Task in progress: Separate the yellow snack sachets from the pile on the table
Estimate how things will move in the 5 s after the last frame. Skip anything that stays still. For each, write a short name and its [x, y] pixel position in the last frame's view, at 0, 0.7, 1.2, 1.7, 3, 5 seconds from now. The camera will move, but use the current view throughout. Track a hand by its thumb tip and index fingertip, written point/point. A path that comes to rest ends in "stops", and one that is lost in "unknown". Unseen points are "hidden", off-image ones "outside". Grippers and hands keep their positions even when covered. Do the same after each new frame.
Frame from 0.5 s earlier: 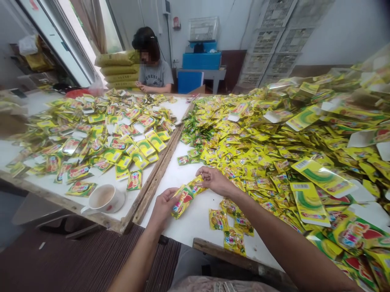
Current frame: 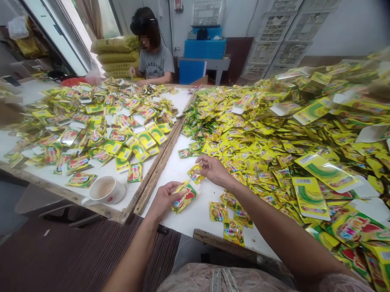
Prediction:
yellow watermelon-print carton: [185, 195] [184, 194] [181, 187] [182, 190] [185, 196] hidden
small green sachet: [195, 148] [195, 148] [193, 151] [198, 167] hidden hidden
yellow watermelon-print carton: [326, 171] [326, 171] [326, 171] [326, 171] [326, 171] [321, 199]
left hand: [187, 193]/[184, 186] [184, 188]/[185, 185] [179, 180]/[178, 176] [184, 184]/[183, 179] [189, 188]/[186, 180] [229, 191]/[220, 181]
right hand: [195, 172]/[197, 164] [191, 181]/[192, 173] [191, 153]/[190, 151] [195, 168]/[197, 166] [196, 184]/[197, 185] [319, 215]/[329, 203]

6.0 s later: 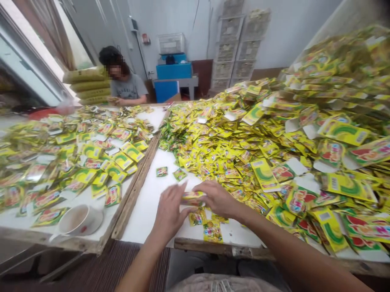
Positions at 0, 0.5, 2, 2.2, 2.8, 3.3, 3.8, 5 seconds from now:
small green sachet: [179, 174] [180, 178] [164, 186] [162, 187] hidden hidden hidden hidden
yellow watermelon-print carton: [194, 195] [166, 211] [164, 211] [164, 211] [165, 207] [169, 207] [168, 206] hidden
left hand: [192, 206]/[186, 186] [167, 207]/[158, 198] [166, 183]/[166, 183] [170, 187]/[167, 185] [170, 211]/[155, 208] [170, 206]/[168, 201] [169, 201]/[168, 195] [164, 169]/[157, 167]
right hand: [201, 195]/[193, 192] [184, 180]/[177, 181] [177, 177]/[177, 179] [173, 182]/[174, 185] [177, 180]/[179, 177] [175, 191]/[175, 190] [173, 187]/[174, 186] [183, 171]/[179, 171]

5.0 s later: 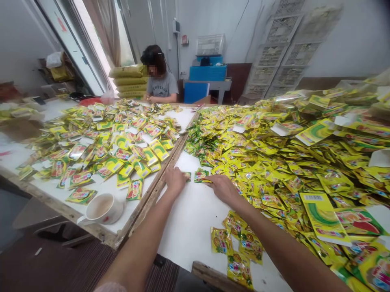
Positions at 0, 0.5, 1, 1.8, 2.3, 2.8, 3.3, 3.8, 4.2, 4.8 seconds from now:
small green sachet: [186, 176] [198, 191] hidden hidden hidden hidden hidden hidden hidden hidden
yellow snack sachet: [209, 181] [209, 187] [244, 210] [260, 208] [270, 207] [242, 204] hidden hidden hidden hidden
yellow watermelon-print carton: hidden hidden [343, 220] [302, 225] [247, 229] [232, 229] [211, 238] hidden hidden hidden
small green sachet: hidden hidden [200, 195] [200, 195] [200, 195] [200, 195] [200, 195] [200, 195] [201, 195] [208, 213]
yellow snack sachet: hidden hidden hidden hidden hidden hidden hidden hidden [217, 180] [220, 213]
left hand: [188, 174]/[181, 170] [207, 194]/[200, 189] [241, 213]/[229, 203] [263, 206]/[259, 218] [239, 223]/[232, 218] [224, 220]/[219, 214] [214, 219]/[210, 217] unknown
right hand: [209, 182]/[204, 181] [206, 184]/[205, 182] [243, 208]/[246, 215] [306, 241]/[289, 232] [266, 209]/[266, 209] [239, 211]/[238, 209] [216, 223]/[214, 228] [222, 198]/[219, 198] [219, 183]/[215, 185] [222, 211]/[222, 205]

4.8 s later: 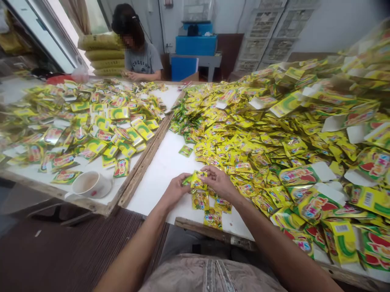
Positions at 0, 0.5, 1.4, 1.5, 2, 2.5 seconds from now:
yellow snack sachet: [199, 179] [204, 184] [307, 250] [301, 242] [257, 208] [253, 185]
yellow watermelon-print carton: hidden hidden [282, 233] [274, 223] [241, 197] [237, 203]
left hand: [196, 187]/[194, 179] [204, 187]/[200, 183] [278, 231]/[269, 224] [271, 218]/[262, 212] [249, 201]/[239, 189] [240, 199]/[233, 191]
right hand: [199, 177]/[201, 173] [207, 180]/[207, 176] [300, 242]/[297, 238] [289, 234]/[288, 229] [254, 202]/[251, 198] [249, 187]/[247, 179]

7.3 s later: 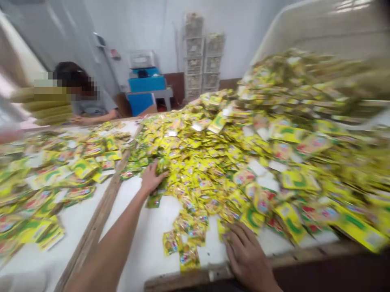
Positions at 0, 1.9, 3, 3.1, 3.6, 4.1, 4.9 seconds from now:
yellow watermelon-print carton: hidden hidden [148, 236] [142, 238] [139, 254] [140, 237] [147, 250]
yellow watermelon-print carton: hidden hidden [224, 174] [222, 177] [220, 197] stops
left hand: [165, 174]/[157, 163] [350, 241]/[370, 219] [149, 218]/[143, 216] [140, 222]/[134, 220] [128, 259]/[121, 237] [141, 237]/[140, 227] [144, 243]/[147, 231]
right hand: [228, 243]/[223, 235] outside [220, 184]/[227, 172] [213, 191]/[218, 180] [146, 244]/[150, 231] [173, 219]/[165, 220] [160, 219]/[155, 217]

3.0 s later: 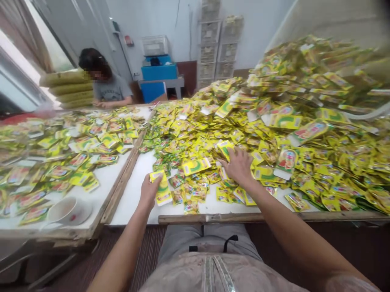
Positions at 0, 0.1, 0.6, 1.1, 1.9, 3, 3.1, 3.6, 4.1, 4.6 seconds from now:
yellow watermelon-print carton: [161, 187] [158, 187] [156, 194] [155, 190] [160, 195] [159, 194] [157, 195] [162, 193] [166, 194] [168, 195]
yellow watermelon-print carton: [226, 150] [223, 151] [220, 167] stops
yellow snack sachet: hidden hidden hidden [177, 196] [177, 196] [177, 196] [176, 196] [172, 178] [172, 177] hidden
left hand: [163, 175]/[158, 175] [157, 176]/[151, 176] [149, 195]/[142, 184] [156, 189]/[155, 184] [159, 189]/[161, 185] [158, 187]/[159, 185] [157, 187]/[158, 185] [162, 185]/[163, 183] [169, 188]/[169, 182] [169, 184]/[171, 180]
right hand: [221, 157]/[228, 148] [215, 161]/[220, 153] [161, 188]/[164, 183] [180, 181]/[174, 182] [171, 178]/[167, 177] [173, 192]/[173, 184] [177, 197]/[178, 191] [168, 177]/[176, 179] [169, 179]/[176, 180] [169, 189]/[170, 194]

